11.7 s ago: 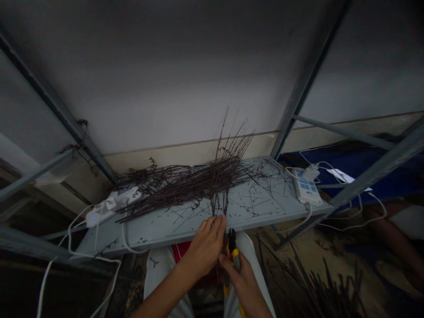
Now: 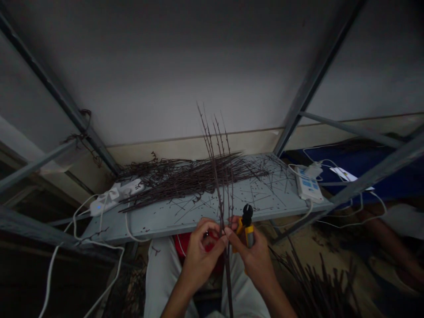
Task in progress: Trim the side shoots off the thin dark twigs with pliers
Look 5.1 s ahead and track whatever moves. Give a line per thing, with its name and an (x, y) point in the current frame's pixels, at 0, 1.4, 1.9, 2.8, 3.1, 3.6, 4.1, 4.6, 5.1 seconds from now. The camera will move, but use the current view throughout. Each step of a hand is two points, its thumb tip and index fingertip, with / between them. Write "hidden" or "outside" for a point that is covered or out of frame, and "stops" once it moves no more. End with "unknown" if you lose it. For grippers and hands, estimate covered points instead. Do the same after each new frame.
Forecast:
thin dark branching twig: (224, 216) (222, 215) (224, 213) (222, 211) (223, 204) (223, 204) (221, 204) (221, 205) (217, 203)
yellow-handled cutting pliers: (248, 226) (242, 226) (241, 227) (240, 228) (242, 226) (248, 214) (242, 209) (240, 209) (248, 195)
left hand: (226, 235)/(222, 239) (213, 209)/(210, 202) (205, 190)/(181, 178) (224, 216)/(222, 215) (225, 215)/(223, 217) (226, 213)/(227, 213) (225, 214)/(228, 214) (227, 214)/(226, 215) (221, 212)/(220, 213)
right hand: (228, 230)/(231, 224) (226, 230)/(227, 229) (227, 231)/(225, 228) (223, 231)/(224, 229) (226, 228)/(226, 227) (241, 219)/(244, 210) (246, 208)/(238, 199) (246, 208)/(239, 208) (231, 198)/(234, 194)

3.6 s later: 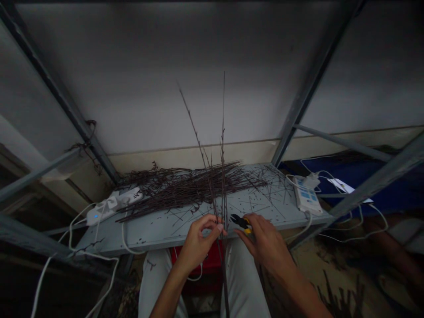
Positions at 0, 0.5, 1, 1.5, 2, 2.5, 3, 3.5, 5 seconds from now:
thin dark branching twig: (221, 215) (219, 215) (218, 216) (214, 214) (208, 212) (211, 203) (211, 204) (209, 206) (207, 196)
yellow-handled cutting pliers: (246, 226) (240, 221) (237, 220) (244, 206) (225, 205) (226, 191) (231, 198) (232, 199) (230, 167)
left hand: (223, 225)/(224, 225) (222, 225)/(225, 226) (224, 226)/(224, 226) (219, 224)/(217, 224) (214, 227)/(216, 226) (217, 222)/(217, 215) (212, 208)/(216, 213) (213, 210)/(217, 216) (213, 212)/(216, 216)
right hand: (239, 231)/(242, 222) (244, 220)/(236, 210) (243, 219)/(237, 219) (228, 209)/(231, 205) (214, 214)/(214, 210) (210, 199)/(215, 198) (223, 202)/(225, 193) (234, 197)/(227, 193) (214, 172)/(216, 173)

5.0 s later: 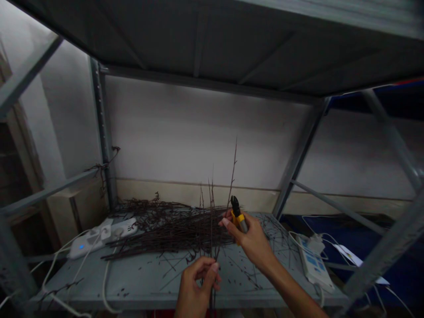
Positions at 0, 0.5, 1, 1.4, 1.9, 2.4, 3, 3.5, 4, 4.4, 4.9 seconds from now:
thin dark branching twig: (215, 243) (216, 240) (215, 240) (214, 239) (225, 252) (229, 263) (225, 270) (228, 270) (227, 257) (229, 251) (232, 242)
yellow-handled cutting pliers: (239, 216) (238, 218) (244, 228) (243, 229) (246, 221) (253, 228) (242, 278) (245, 250) (245, 236) (246, 229) (247, 222)
left hand: (219, 264)/(221, 270) (225, 233)/(226, 233) (223, 235)/(223, 234) (222, 235)/(221, 234) (212, 252)/(211, 249) (225, 287)/(222, 289) (225, 288)/(224, 296) (226, 288)/(222, 296) (224, 287)/(221, 296) (224, 287)/(219, 294) unknown
right hand: (225, 218)/(225, 219) (227, 220)/(226, 222) (248, 228)/(239, 215) (240, 230)/(241, 232) (228, 222)/(231, 227) (237, 229)/(238, 223) (228, 282)/(230, 278) (228, 253)/(232, 251) (229, 238)/(232, 237) (230, 232)/(233, 232) (231, 224)/(234, 225)

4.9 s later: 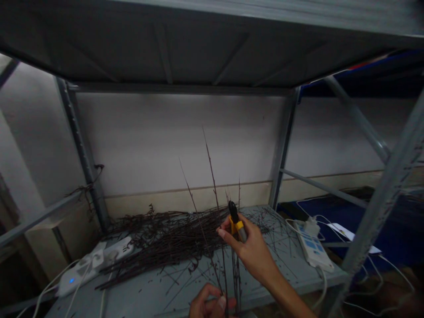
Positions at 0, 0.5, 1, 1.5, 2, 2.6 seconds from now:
thin dark branching twig: (224, 246) (227, 242) (223, 241) (218, 242) (210, 235) (216, 234)
yellow-handled cutting pliers: (237, 223) (237, 223) (241, 228) (237, 233) (244, 219) (238, 206)
right hand: (221, 228)/(225, 227) (223, 226)/(225, 226) (232, 232)/(232, 220) (238, 230)/(230, 217) (227, 222)/(229, 219) (222, 209)/(223, 209)

